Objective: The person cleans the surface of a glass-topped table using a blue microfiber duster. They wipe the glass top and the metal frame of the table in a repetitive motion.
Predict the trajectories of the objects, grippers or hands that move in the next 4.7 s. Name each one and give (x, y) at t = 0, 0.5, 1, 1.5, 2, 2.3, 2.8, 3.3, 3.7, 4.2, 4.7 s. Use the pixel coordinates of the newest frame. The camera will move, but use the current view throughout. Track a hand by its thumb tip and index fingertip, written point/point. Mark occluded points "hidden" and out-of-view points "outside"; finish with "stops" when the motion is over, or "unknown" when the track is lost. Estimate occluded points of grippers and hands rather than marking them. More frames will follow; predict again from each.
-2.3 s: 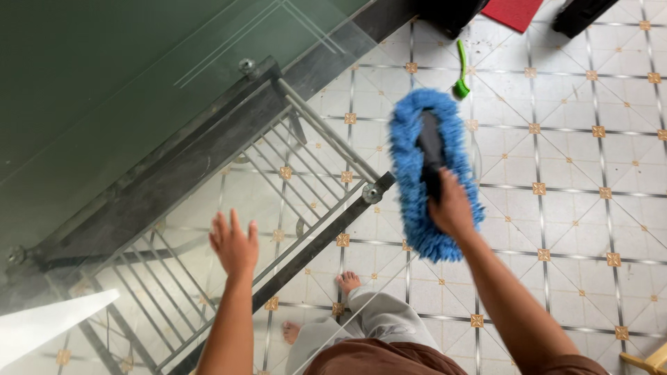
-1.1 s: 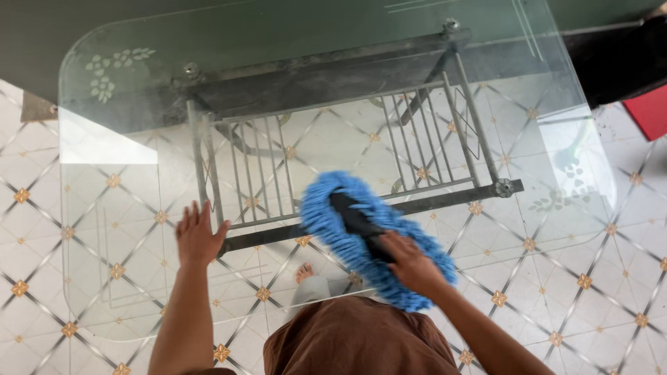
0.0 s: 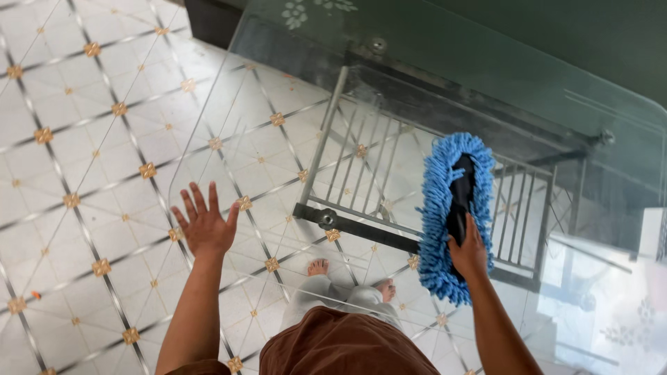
blue microfiber duster: (456, 217) (377, 239) (325, 151) (381, 176) (287, 202) (410, 185) (320, 178) (445, 105) (352, 76) (297, 61) (466, 171)
left hand: (237, 206)/(211, 184) (218, 193)/(188, 192) (212, 197)/(204, 185) (196, 195)/(187, 181) (192, 192)/(189, 179) (193, 198)/(189, 189) (189, 183)/(175, 177) (254, 162)/(215, 150) (287, 119)/(264, 101) (290, 113)/(267, 99) (286, 123)/(251, 105)
right hand: (452, 237)/(472, 213) (389, 266)/(391, 233) (332, 178)/(337, 145) (382, 206)/(394, 174) (306, 233)/(299, 198) (405, 213)/(424, 185) (337, 208)/(335, 174) (434, 119)/(461, 98) (359, 101)/(369, 69) (313, 83)/(303, 44) (453, 186)/(482, 172)

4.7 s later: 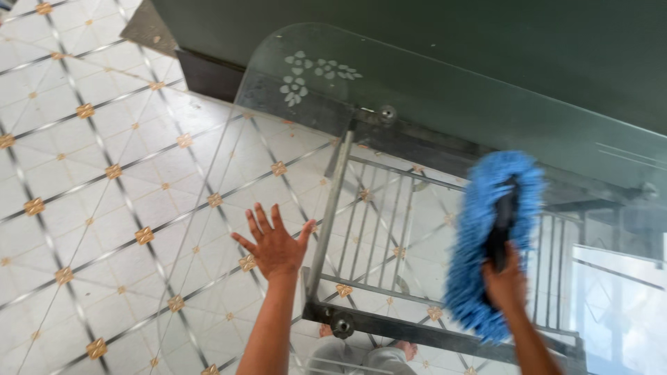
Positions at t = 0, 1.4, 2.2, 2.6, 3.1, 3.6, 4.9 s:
blue microfiber duster: (495, 245) (514, 343) (490, 349) outside (570, 364) outside (650, 339)
left hand: (312, 223)/(272, 206) (404, 298)/(394, 269) (429, 316)/(418, 286) (425, 312)/(413, 281) (428, 310)/(414, 283) (440, 291)/(427, 267) (445, 297)/(435, 270)
right hand: (486, 263)/(511, 244) (495, 356)/(532, 343) (480, 367)/(506, 345) outside outside/(592, 367) outside (633, 348)/outside

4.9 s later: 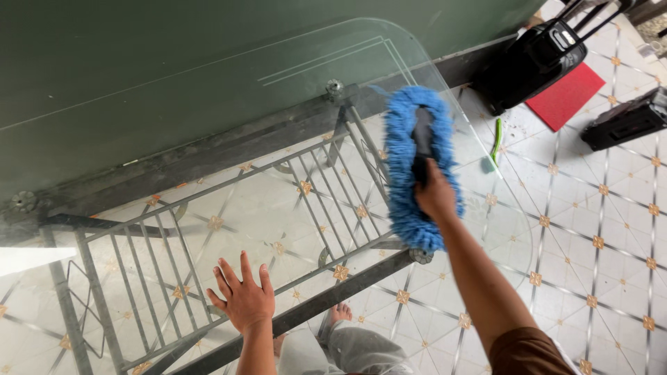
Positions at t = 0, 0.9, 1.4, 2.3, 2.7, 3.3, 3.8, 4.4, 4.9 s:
blue microfiber duster: (422, 168) (420, 181) (322, 234) (321, 104) (382, 78) (368, 155) (478, 226) (436, 268) (444, 270)
left hand: (263, 268)/(243, 253) (251, 260)/(237, 256) (254, 250)/(237, 236) (264, 256)/(243, 240) (263, 258)/(242, 244) (256, 255)/(235, 240) (254, 249)/(235, 234) (314, 311)/(301, 285) (337, 342)/(320, 310)
right hand: (419, 183)/(431, 156) (417, 200)/(428, 172) (330, 256)/(326, 227) (333, 119)/(325, 89) (376, 98)/(389, 69) (378, 183)/(376, 151) (468, 238)/(495, 222) (447, 300)/(454, 266) (435, 292)/(453, 266)

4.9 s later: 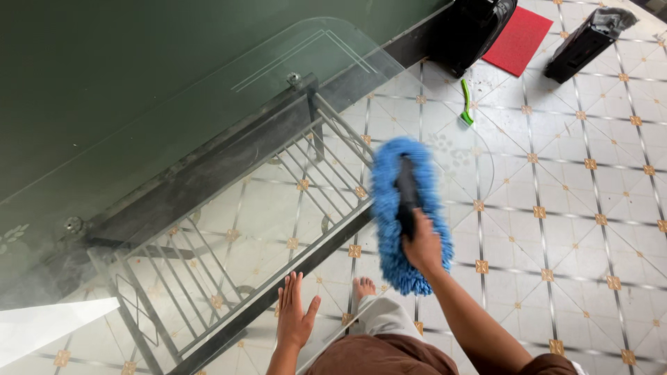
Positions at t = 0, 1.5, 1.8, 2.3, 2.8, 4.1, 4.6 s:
blue microfiber duster: (410, 215) (181, 331) outside (190, 333) outside (187, 254) outside
left hand: (318, 296)/(299, 272) (192, 359)/(177, 341) outside (207, 358)/(176, 343) outside (191, 281)/(170, 257) (14, 346)/outside
right hand: (405, 236)/(418, 209) (320, 258)/(323, 237) (305, 273)/(309, 248) (302, 279)/(307, 254) (288, 266)/(298, 245) (268, 263)/(279, 236) (268, 263)/(279, 236)

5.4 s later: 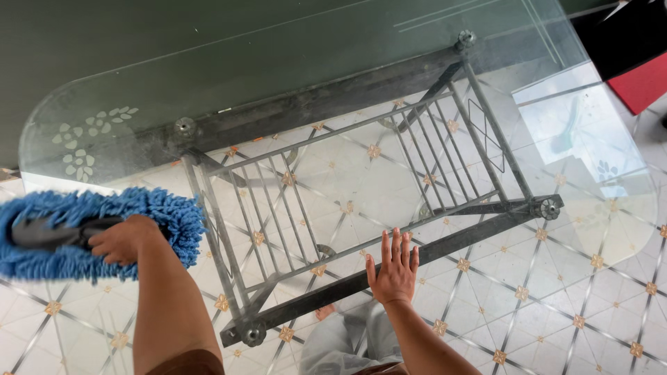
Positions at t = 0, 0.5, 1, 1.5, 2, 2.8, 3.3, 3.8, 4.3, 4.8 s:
blue microfiber duster: (96, 234) (368, 180) (187, 178) (376, 214) (370, 165) (493, 131) (500, 129) (522, 167) (525, 159) (592, 207)
left hand: (132, 220)/(95, 241) (355, 206)/(360, 174) (212, 193)/(175, 192) (365, 238)/(364, 208) (367, 192)/(359, 164) (476, 145)/(486, 118) (482, 144)/(498, 118) (500, 182)/(518, 156) (527, 179)/(513, 156) (470, 215)/(462, 192)
right hand: (369, 256)/(386, 232) (368, 256)/(385, 230) (374, 257)/(391, 232) (451, 237)/(469, 222) (527, 199)/(553, 186) (520, 207)/(548, 194) (516, 209)/(544, 195) (520, 211)/(547, 198) (562, 198)/(578, 191) (582, 230)/(612, 209)

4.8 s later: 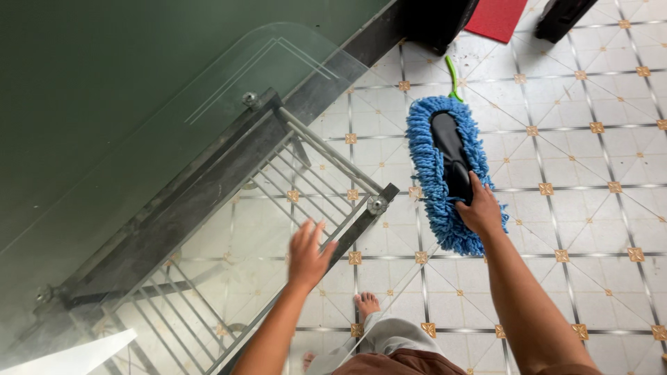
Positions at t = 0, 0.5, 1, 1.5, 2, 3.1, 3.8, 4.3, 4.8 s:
blue microfiber duster: (455, 175) (369, 238) (310, 255) (334, 221) outside outside (53, 374) (47, 325) (37, 314)
left hand: (335, 243)/(322, 222) (232, 326)/(199, 321) (225, 345)/(193, 338) (202, 368)/(167, 364) outside outside outside (67, 358)/(38, 339) (73, 328)/(35, 318)
right hand: (456, 201)/(472, 169) (389, 265)/(384, 231) (326, 282)/(319, 250) (337, 246)/(345, 216) (226, 353)/(223, 338) (201, 339)/(198, 310) (196, 344)/(190, 318) (196, 343)/(192, 315) (196, 340)/(195, 311)

